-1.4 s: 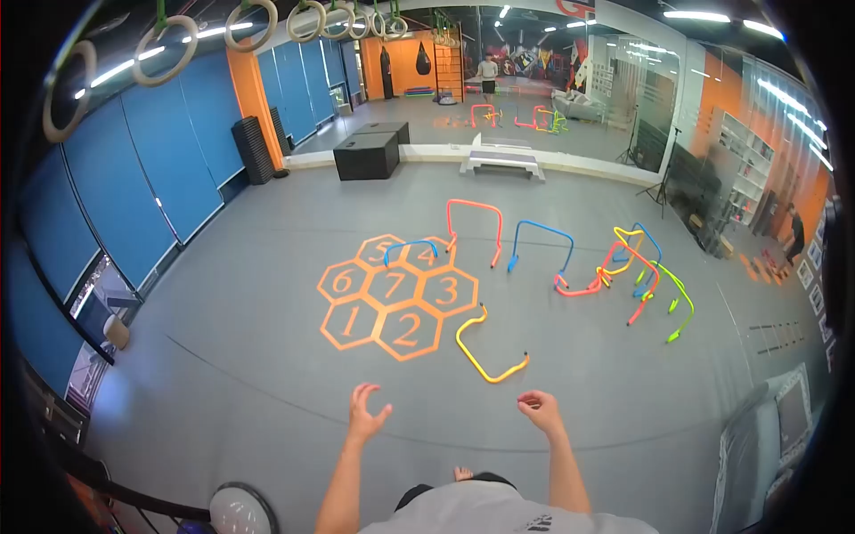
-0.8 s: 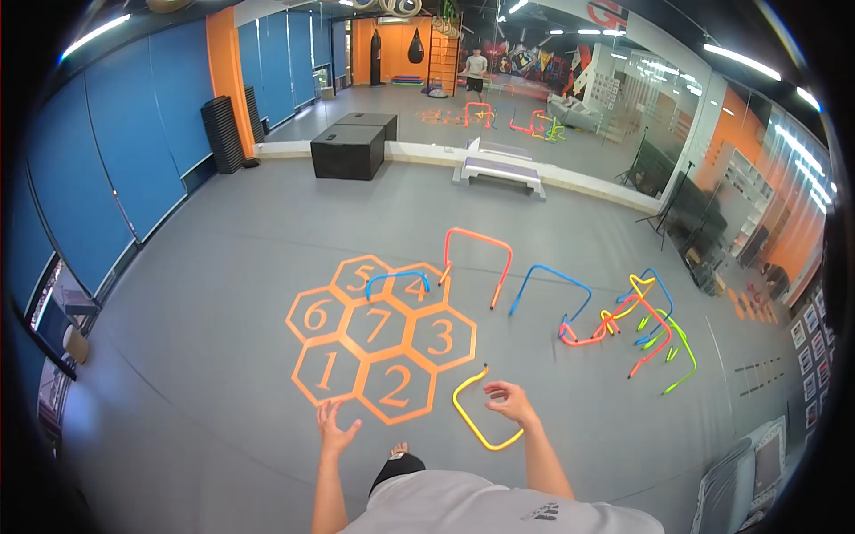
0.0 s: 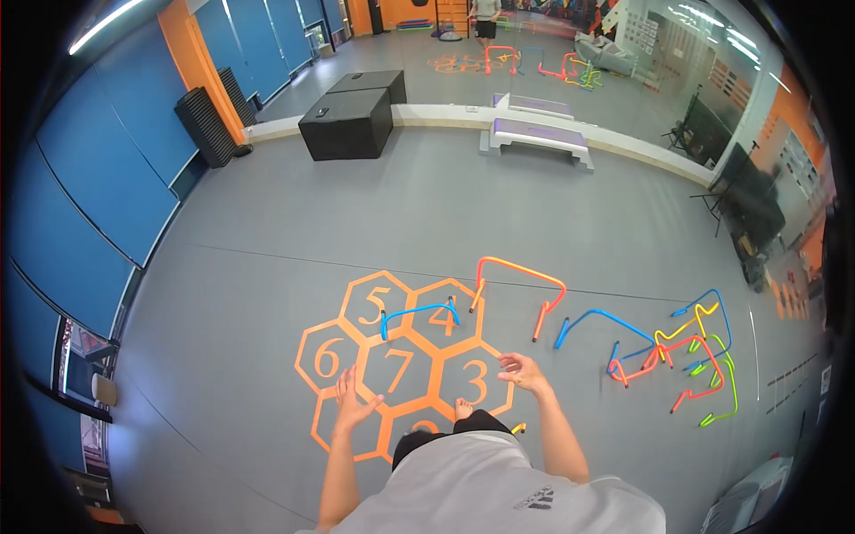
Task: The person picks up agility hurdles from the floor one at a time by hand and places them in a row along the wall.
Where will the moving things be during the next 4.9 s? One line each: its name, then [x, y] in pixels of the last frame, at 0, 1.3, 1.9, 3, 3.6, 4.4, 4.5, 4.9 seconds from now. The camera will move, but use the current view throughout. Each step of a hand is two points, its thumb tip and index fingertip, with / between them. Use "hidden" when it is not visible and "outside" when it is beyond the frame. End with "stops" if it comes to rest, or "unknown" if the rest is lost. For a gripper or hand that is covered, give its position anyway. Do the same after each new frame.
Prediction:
small blue hurdle: [419, 308] [426, 318] [415, 159] [311, 454] outside hidden hidden hidden
left hand: [383, 399]/[353, 365] [408, 321]/[405, 324] [393, 172]/[389, 175] [332, 453]/[336, 447] outside unknown
right hand: [497, 377]/[500, 358] [444, 312]/[446, 315] [437, 148]/[438, 148] [280, 463]/[275, 461] outside unknown

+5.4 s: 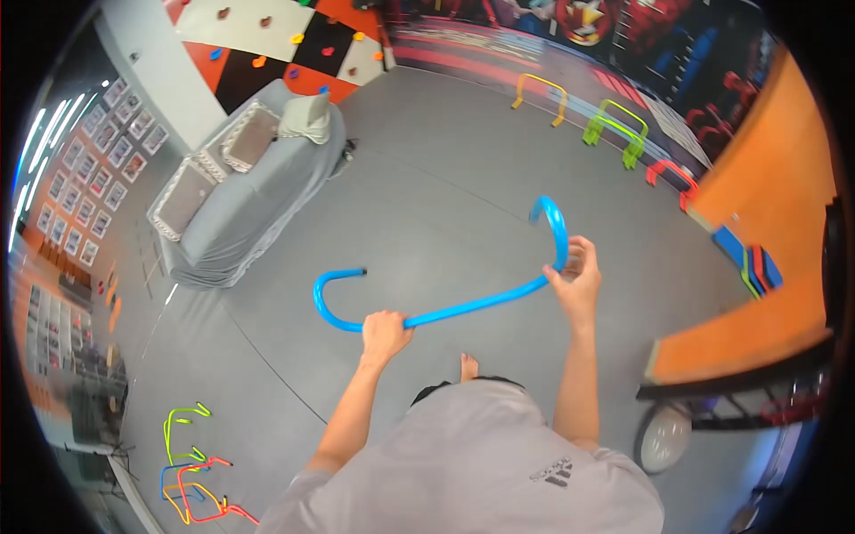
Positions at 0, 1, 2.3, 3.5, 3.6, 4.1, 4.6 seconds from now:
small blue hurdle: [461, 310] [421, 114] [446, 30] [480, 62] [480, 62] [480, 62] hidden
left hand: [412, 320]/[407, 323] [397, 118]/[395, 116] [432, 36]/[431, 35] [459, 63]/[463, 64] [457, 52]/[460, 54] [478, 23]/[479, 25] [446, 37]/[447, 39]
right hand: [549, 264]/[562, 251] [449, 127]/[459, 129] [462, 36]/[463, 36] [482, 77]/[484, 79] [482, 71]/[483, 75] [492, 17]/[497, 19] [370, 37]/[368, 39]

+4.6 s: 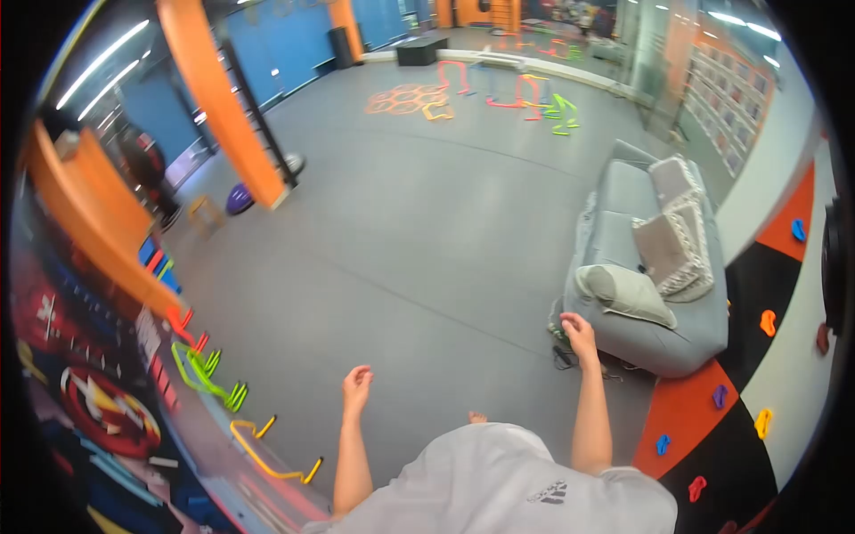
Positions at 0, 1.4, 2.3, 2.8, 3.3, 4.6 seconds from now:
left hand: [368, 373]/[368, 368] [543, 155]/[537, 153] [513, 82]/[506, 82] [498, 71]/[492, 72] [473, 72]/[469, 75] [439, 62]/[436, 65]
right hand: [563, 322]/[562, 316] [587, 172]/[587, 172] [552, 88]/[552, 86] [533, 75]/[532, 75] [499, 57]/[497, 57] [447, 50]/[445, 51]

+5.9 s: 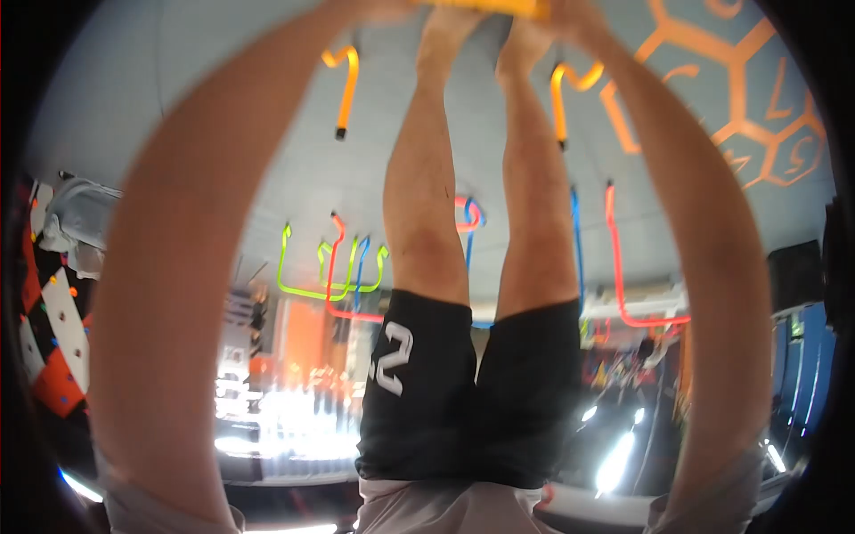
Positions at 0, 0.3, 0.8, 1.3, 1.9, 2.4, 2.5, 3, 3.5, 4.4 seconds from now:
yellow hurdle: [474, 5] [265, 96] hidden hidden hidden hidden hidden hidden hidden hidden
left hand: [405, 18]/outside [140, 314]/[129, 263] outside/[129, 532] [106, 506]/[114, 508] unknown
right hand: [530, 22]/[541, 11] [475, 268]/outside unknown

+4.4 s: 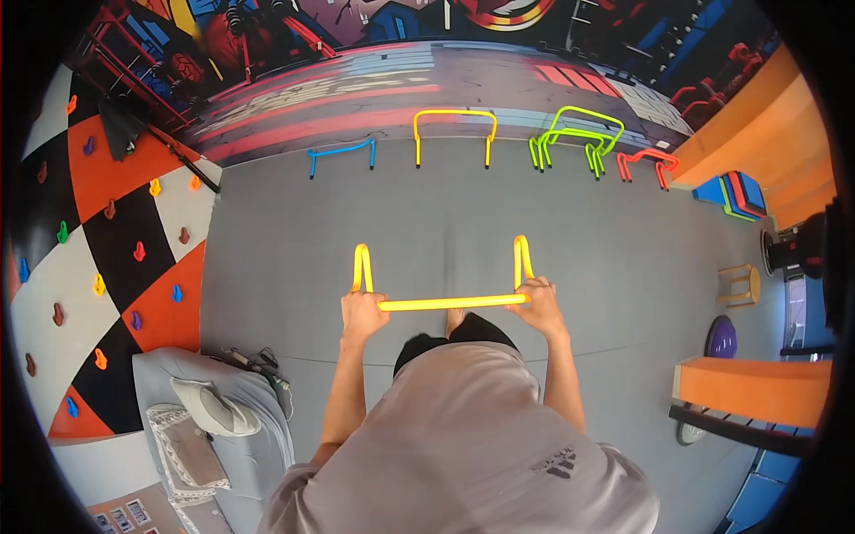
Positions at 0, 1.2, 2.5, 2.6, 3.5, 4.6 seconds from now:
yellow hurdle: [449, 303] [463, 132] [463, 52] hidden hidden hidden
left hand: [381, 304]/[386, 300] [437, 133]/[435, 131] [518, 112]/[526, 119] [516, 133]/[524, 142] [525, 432]/[513, 448] outside
right hand: [509, 308]/[517, 298] [483, 131]/[486, 130] [450, 184]/[454, 186] [411, 212]/[416, 213] [400, 478]/[404, 479] outside

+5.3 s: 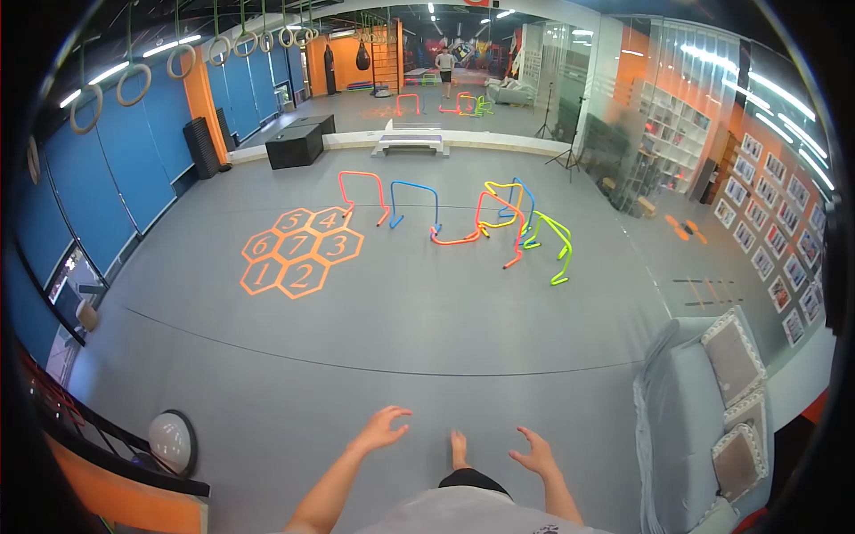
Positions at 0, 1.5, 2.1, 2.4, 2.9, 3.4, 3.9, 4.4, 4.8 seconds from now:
tall orange-red hurdle: [361, 174] [361, 174] [361, 174] [361, 174] [361, 174] [364, 172] [379, 127] [401, 111] [378, 106]
left hand: [407, 427]/[410, 415] [337, 185]/[338, 186] [328, 170]/[329, 171] [327, 153]/[328, 154] [344, 161]/[345, 162] [349, 172]/[348, 174] [373, 122]/[368, 123] [399, 105]/[401, 104] [387, 105]/[390, 105]
right hand: [509, 453]/[519, 427] [414, 186]/[417, 188] [375, 149]/[377, 149] [370, 143]/[372, 143] [367, 158]/[368, 159] [375, 169]/[377, 173] [385, 130]/[388, 132] [397, 119]/[397, 121] [367, 107]/[365, 106]

